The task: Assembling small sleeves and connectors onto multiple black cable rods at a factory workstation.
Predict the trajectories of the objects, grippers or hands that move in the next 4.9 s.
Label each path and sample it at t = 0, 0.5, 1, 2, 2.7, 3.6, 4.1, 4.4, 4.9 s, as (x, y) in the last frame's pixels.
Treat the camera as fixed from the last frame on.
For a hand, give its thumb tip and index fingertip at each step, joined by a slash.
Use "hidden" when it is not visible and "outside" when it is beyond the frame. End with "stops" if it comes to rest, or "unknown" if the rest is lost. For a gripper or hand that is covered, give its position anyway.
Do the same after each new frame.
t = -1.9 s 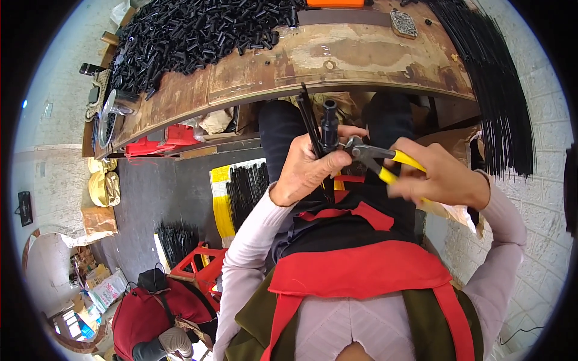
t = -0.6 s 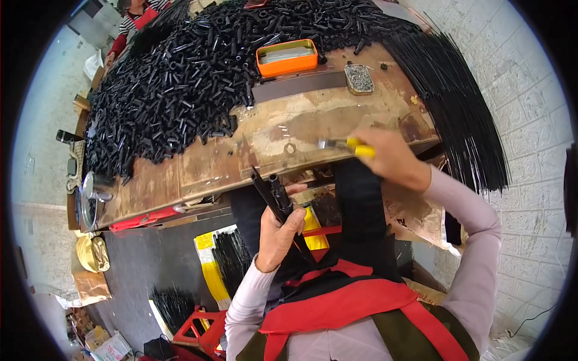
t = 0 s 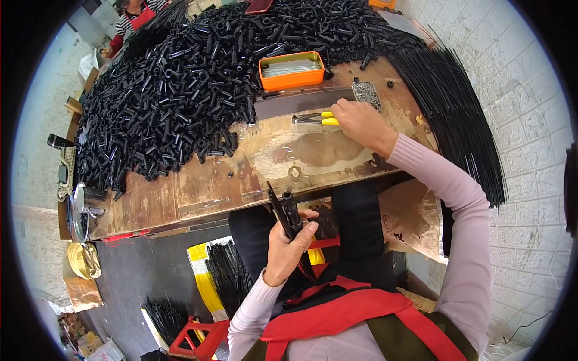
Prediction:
yellow-handled pliers: (321, 118) (365, 110) (366, 121) (362, 116) (358, 112) (351, 130) (337, 225) (346, 232) (361, 253)
bundle of black rods with sleeve: (291, 222) (288, 238) (287, 240) (286, 238) (283, 238) (281, 240) (287, 262) (286, 263) (303, 269)
left hand: (315, 224)/(312, 216) (314, 240)/(312, 231) (314, 240)/(312, 233) (312, 238)/(310, 232) (307, 239)/(305, 231) (304, 240)/(302, 230) (277, 258)/(303, 235) (275, 275)/(304, 233) (298, 280)/(321, 240)
right hand: (338, 118)/(339, 114) (352, 118)/(350, 122) (353, 137)/(349, 136) (348, 133)/(346, 131) (346, 126)/(346, 126) (339, 149)/(339, 148) (317, 247)/(315, 242) (316, 257)/(314, 247) (330, 270)/(328, 259)

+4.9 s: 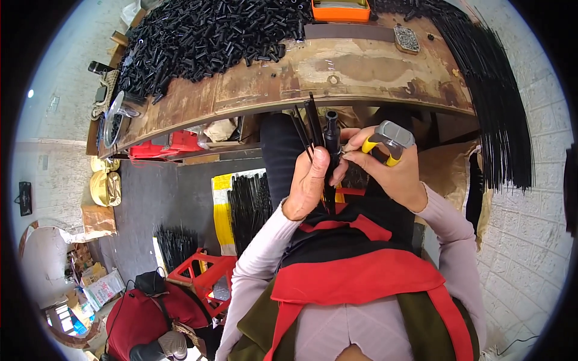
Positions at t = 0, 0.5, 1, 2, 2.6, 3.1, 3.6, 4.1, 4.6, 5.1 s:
yellow-handled pliers: (387, 144) (382, 139) (374, 142) (374, 171) (379, 163) (368, 119) (391, 72) stops
bundle of black rods with sleeve: (325, 152) (320, 146) (318, 145) (323, 150) (320, 145) (325, 120) (209, 129) (413, 150) (339, 162) (352, 171)
left hand: (318, 149)/(348, 135) (320, 143)/(346, 131) (318, 142)/(345, 129) (321, 140)/(349, 150) (316, 136)/(345, 142) (321, 103)/(342, 109) (128, 134)/(148, 112) (312, 138)/(331, 132) (326, 147)/(338, 137) (356, 169)/(357, 157)
right hand: (353, 157)/(353, 144) (347, 152)/(352, 143) (348, 148)/(352, 137) (374, 180)/(359, 163) (381, 176)/(366, 156) (368, 129)/(362, 110) (332, 227)/(318, 215) (476, 179)/(488, 158) (332, 174)/(331, 148) (361, 167)/(364, 155)

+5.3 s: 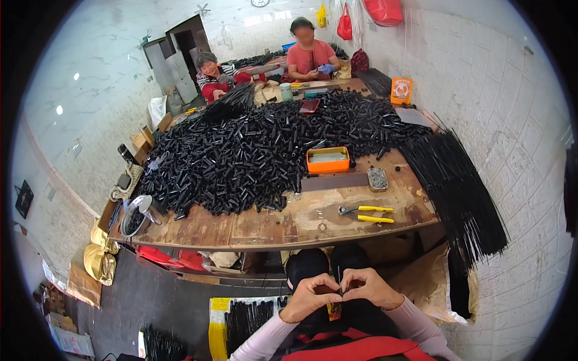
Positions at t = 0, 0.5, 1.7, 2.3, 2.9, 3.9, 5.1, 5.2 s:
bundle of black rods with sleeve: (337, 296) (333, 281) (332, 260) (345, 270) (347, 273) (341, 272) (348, 272) (347, 273)
small black connector cap: (397, 168) (397, 168) hidden (378, 194) (357, 241) (354, 247) (354, 252) (353, 252)
left hand: (339, 296)/(336, 290) (336, 274)/(327, 269) (324, 248)/(325, 247) (352, 263)/(355, 257) (354, 266)/(359, 248) (351, 262)/(352, 252) (352, 261)/(350, 254) (353, 261)/(348, 255)
right hand: (342, 299)/(345, 292) (342, 271)/(347, 266) (387, 181)/(384, 178) (378, 195)/(373, 194) (361, 236)/(358, 237) (356, 253)/(357, 244) (356, 259)/(358, 249) (354, 259)/(356, 249)

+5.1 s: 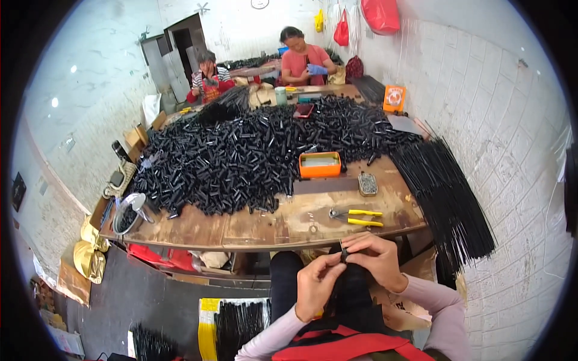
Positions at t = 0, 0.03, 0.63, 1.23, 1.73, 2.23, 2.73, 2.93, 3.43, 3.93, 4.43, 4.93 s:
yellow-handled pliers: (356, 217) (356, 217) (356, 217) (356, 217) (356, 217) (356, 217) (356, 217) (351, 214) (360, 236) (333, 270) (344, 309) (350, 297)
bundle of black rods with sleeve: (338, 275) (337, 276) (312, 282) (306, 274) (301, 274) (298, 262) (303, 262) (315, 258) (308, 263) (303, 292) (313, 311) (316, 298)
small black connector cap: (344, 255) (343, 256) (305, 244) (291, 240) (285, 240) (286, 231) (291, 232) (311, 241) (301, 248) (297, 276) (310, 301) (313, 289)
left hand: (342, 264)/(339, 258) (342, 265)/(338, 259) (315, 257)/(305, 238) (297, 246)/(292, 234) (286, 245)/(291, 238) (296, 238)/(295, 228) (300, 238)/(301, 231) (319, 247)/(319, 240) (315, 251)/(317, 242) (312, 281)/(315, 259) (321, 310)/(331, 291) (327, 298)/(336, 280)
right hand: (346, 262)/(348, 253) (344, 262)/(346, 253) (314, 271)/(314, 268) (301, 269)/(303, 269) (300, 273)/(299, 274) (302, 264)/(301, 265) (360, 229)/(362, 219) (357, 224)/(359, 206) (354, 249)/(346, 247) (345, 270)/(329, 251) (347, 330)/(344, 312) (356, 312)/(348, 295)

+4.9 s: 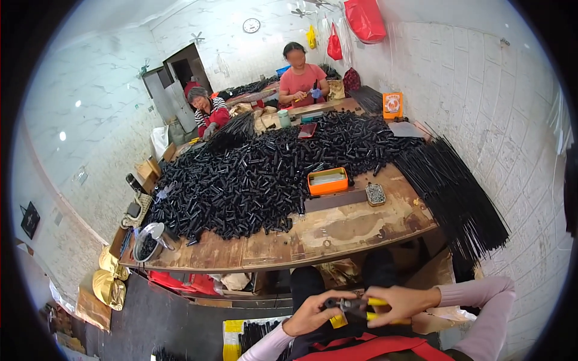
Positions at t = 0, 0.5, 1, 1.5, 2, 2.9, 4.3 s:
yellow-handled pliers: (366, 308) (362, 292) (356, 289) (357, 292) (365, 308) (374, 183) (371, 272)
bundle of black rods with sleeve: (333, 311) (330, 301) (327, 304) (325, 301) (328, 313) (331, 272) (329, 300)
small black connector cap: (330, 303) (324, 291) (319, 292) (319, 289) (327, 308) (330, 260) (330, 283)
left hand: (343, 310)/(351, 293) (336, 299)/(343, 281) (330, 301)/(340, 285) (332, 294)/(331, 290) (336, 320)/(333, 308) (334, 260)/(343, 257) (322, 284)/(342, 272)
right hand: (373, 321)/(364, 306) (368, 308)/(364, 292) (367, 306)/(361, 288) (360, 301)/(358, 297) (365, 318)/(384, 325) (376, 191)/(379, 189) (347, 284)/(346, 278)

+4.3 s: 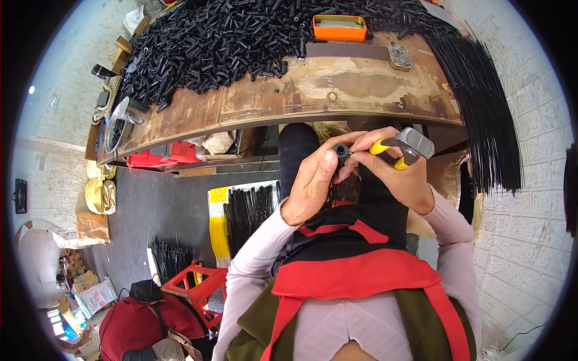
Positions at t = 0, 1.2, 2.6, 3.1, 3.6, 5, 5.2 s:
yellow-handled pliers: (399, 149) (367, 120) (384, 173) (389, 172) (381, 91) (384, 96) (384, 96)
bundle of black rods with sleeve: (337, 176) (326, 166) (334, 170) (339, 175) (163, 199) hidden hidden
small black connector cap: (340, 150) (329, 139) (340, 148) (344, 154) hidden hidden hidden
left hand: (332, 151)/(356, 138) (314, 137)/(346, 120) (329, 144)/(352, 159) (338, 154)/(355, 165) (71, 121)/(94, 93) (329, 174)/(335, 167) (326, 185)/(331, 178)
right hand: (362, 157)/(363, 147) (357, 149)/(362, 143) (390, 193)/(373, 176) (393, 190)/(376, 169) (388, 97)/(386, 80) (446, 97)/(459, 93) (442, 97)/(456, 97)

